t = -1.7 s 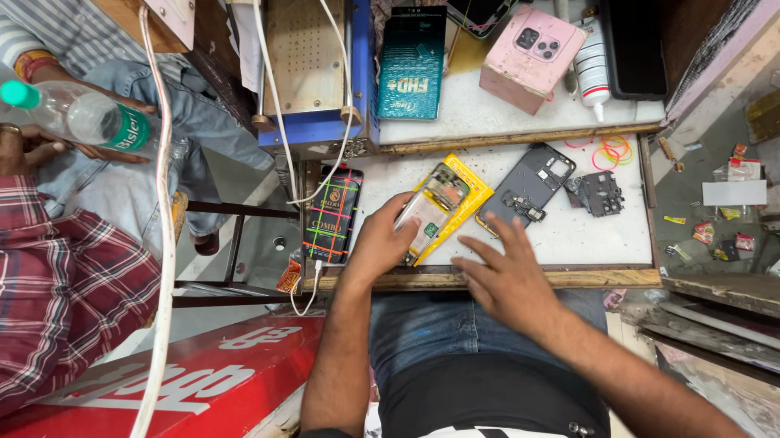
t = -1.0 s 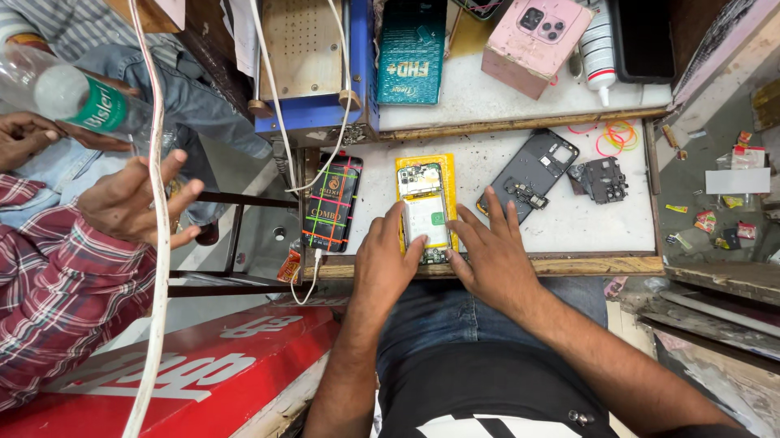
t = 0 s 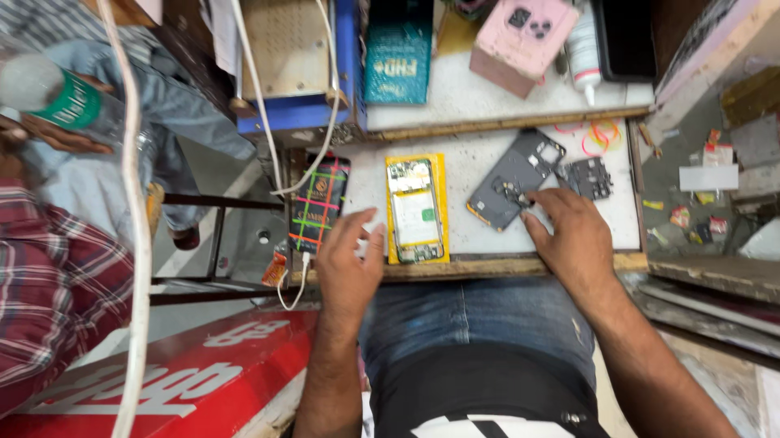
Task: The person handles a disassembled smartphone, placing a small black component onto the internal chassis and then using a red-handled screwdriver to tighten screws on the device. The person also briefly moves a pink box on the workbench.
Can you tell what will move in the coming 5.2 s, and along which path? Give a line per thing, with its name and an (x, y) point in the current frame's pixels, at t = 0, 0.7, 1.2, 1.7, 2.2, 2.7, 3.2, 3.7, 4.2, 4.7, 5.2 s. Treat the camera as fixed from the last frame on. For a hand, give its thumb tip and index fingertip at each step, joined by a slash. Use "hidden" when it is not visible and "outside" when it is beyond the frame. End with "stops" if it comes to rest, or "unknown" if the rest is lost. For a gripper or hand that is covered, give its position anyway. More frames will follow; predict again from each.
opened smartphone chassis: (414, 211) (414, 211) (414, 211) (414, 211) (414, 211) (419, 188) stops
yellow padded pouch: (417, 208) (417, 208) (417, 208) (417, 208) (417, 208) (420, 187) stops
small black speaker module: (513, 195) (514, 183) (513, 186) (492, 191) (376, 219) (390, 202) (421, 227) stops
left hand: (380, 231)/(371, 211) (510, 185)/(504, 167) (500, 191)/(502, 179) (487, 198)/(484, 188) (382, 225)/(369, 200) (388, 193)/(385, 182) (409, 235)/(405, 213) (425, 240)/(422, 218) (412, 234)/(402, 207) (406, 254)/(362, 222) (392, 249)/(352, 220)
right hand: (526, 217)/(531, 195) (529, 190)/(529, 179) (522, 193)/(528, 181) (504, 195)/(506, 181) (446, 270)/(441, 234) (446, 237)/(446, 210) (454, 248)/(453, 216) (451, 231)/(448, 211) (450, 234)/(449, 209) (437, 265)/(427, 234) (436, 266)/(428, 233)

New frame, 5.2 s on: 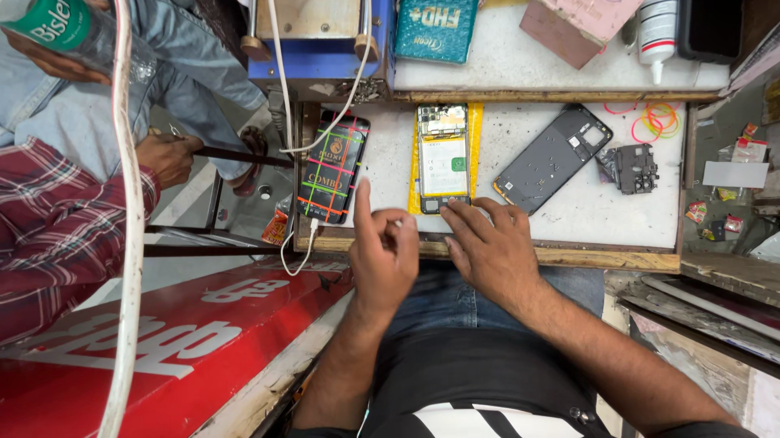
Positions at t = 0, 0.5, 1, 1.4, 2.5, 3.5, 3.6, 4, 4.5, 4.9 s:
left hand: (407, 223)/(368, 188) (424, 201)/(409, 205) (421, 197)/(408, 191) (383, 266)/(334, 268) (420, 202)/(364, 160) (433, 228)/(421, 193) (433, 229)/(423, 197) (448, 232)/(433, 187) (386, 178)/(316, 137) (430, 204)/(404, 157)
right hand: (450, 243)/(446, 208) (448, 244)/(446, 209) (448, 242)/(446, 206) (454, 236)/(454, 209) (455, 240)/(451, 208) (464, 230)/(464, 210) (466, 231)/(466, 210) (469, 243)/(466, 216) stops

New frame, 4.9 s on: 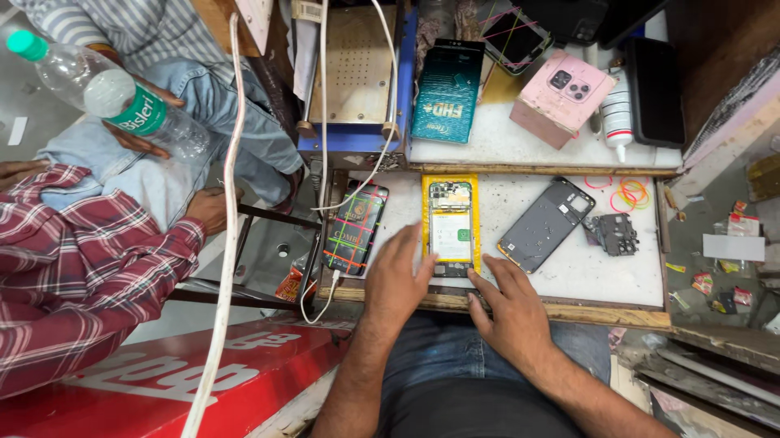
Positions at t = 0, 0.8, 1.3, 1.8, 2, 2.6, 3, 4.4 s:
black motherboard cover plate: (615, 234) (615, 234) (615, 234) (615, 234) (615, 234) (615, 234) (615, 232) (493, 288)
left hand: (439, 259)/(417, 217) (441, 287)/(432, 264) (437, 280)/(434, 262) (437, 281)/(434, 265) (436, 280)/(433, 264) (434, 287)/(430, 264) (444, 275)/(441, 259) (495, 330)/(485, 298)
right hand: (472, 299)/(471, 270) (477, 304)/(474, 273) (479, 307)/(473, 274) (477, 316)/(468, 282) (466, 322)/(458, 288) (492, 300)/(492, 276) (608, 253)/(630, 213) (497, 289)/(494, 278)

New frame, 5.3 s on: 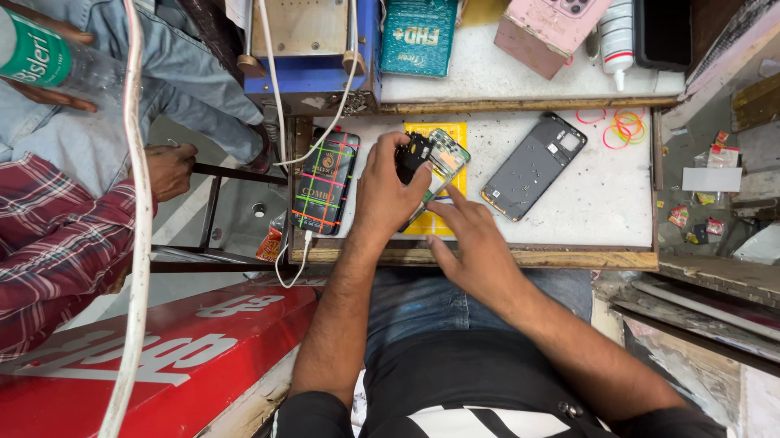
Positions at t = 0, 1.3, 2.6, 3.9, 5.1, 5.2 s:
black motherboard cover plate: (414, 157) (451, 162) (449, 164) (450, 167) (447, 176) (448, 175)
left hand: (426, 168)/(401, 141) (456, 189)/(452, 154) (448, 188)/(432, 153) (460, 205)/(439, 161) stops
right hand: (433, 244)/(433, 208) (514, 181)/(510, 166) (465, 175)/(442, 140) (462, 176)/(444, 142) (462, 174)/(438, 154) (462, 175)/(440, 156)

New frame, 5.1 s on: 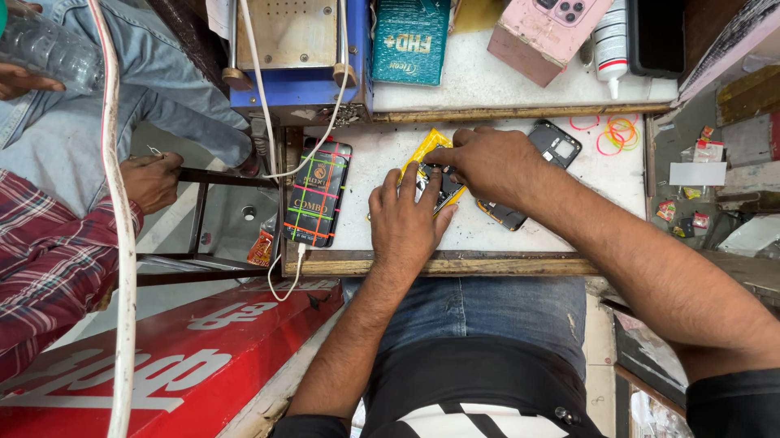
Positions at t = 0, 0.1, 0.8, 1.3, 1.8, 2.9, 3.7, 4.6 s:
opened smartphone chassis: (422, 195) (422, 194) (430, 195) (443, 212) (455, 219) (454, 230) (428, 181) (445, 178)
yellow padded pouch: (428, 178) (428, 178) (428, 178) (428, 178) (428, 178) (428, 178) (428, 178) (460, 181)
small black speaker module: hidden hidden (399, 237) (423, 261) (440, 263) (439, 282) hidden hidden
black motherboard cover plate: (441, 183) (442, 182) (447, 168) (451, 182) (462, 191) (461, 194) (439, 159) (465, 161)
dark grey phone back cover: (529, 175) (529, 175) (529, 175) (529, 175) (529, 175) (529, 175) (529, 175) (538, 189)
left hand: (454, 211)/(434, 172) (455, 211)/(435, 172) (434, 169)/(427, 153) (428, 185)/(431, 168) (440, 197)/(437, 181) (431, 198)/(435, 181) (433, 219)/(409, 164) (425, 218)/(425, 164)
right hand: (456, 180)/(431, 160) (455, 181)/(433, 161) (462, 180)/(463, 143) (486, 185)/(465, 166) (491, 189)/(474, 172) (481, 194)/(471, 183) (614, 193)/(626, 174) (540, 230)/(538, 215)

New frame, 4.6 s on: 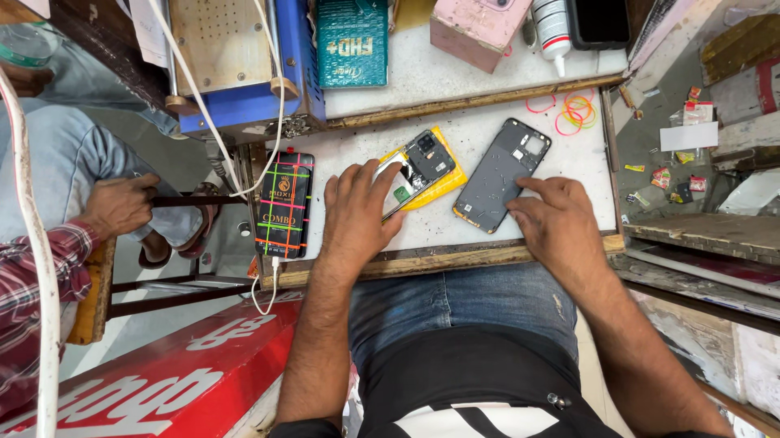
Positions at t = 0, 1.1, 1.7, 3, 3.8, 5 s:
opened smartphone chassis: (409, 175) (395, 182) stops
yellow padded pouch: (419, 178) (399, 185) stops
pink box: (479, 26) (479, 26) (479, 26) (492, 36) (498, 17) (498, 17)
teal FHD+ pack: (353, 38) (353, 38) (353, 38) (353, 38) (357, 4) outside
black smartphone: (597, 22) (597, 22) outside outside outside hidden
left hand: (402, 216)/(393, 163) (340, 216)/(317, 193) (317, 209)/(293, 188) (321, 303)/(385, 195) (352, 244)/(354, 233) (319, 231)/(310, 217)
right hand: (515, 215)/(511, 201) (572, 124)/(584, 93) (634, 21)/(647, 11) (507, 89)/(513, 20) (393, 32)/(370, 2) outside

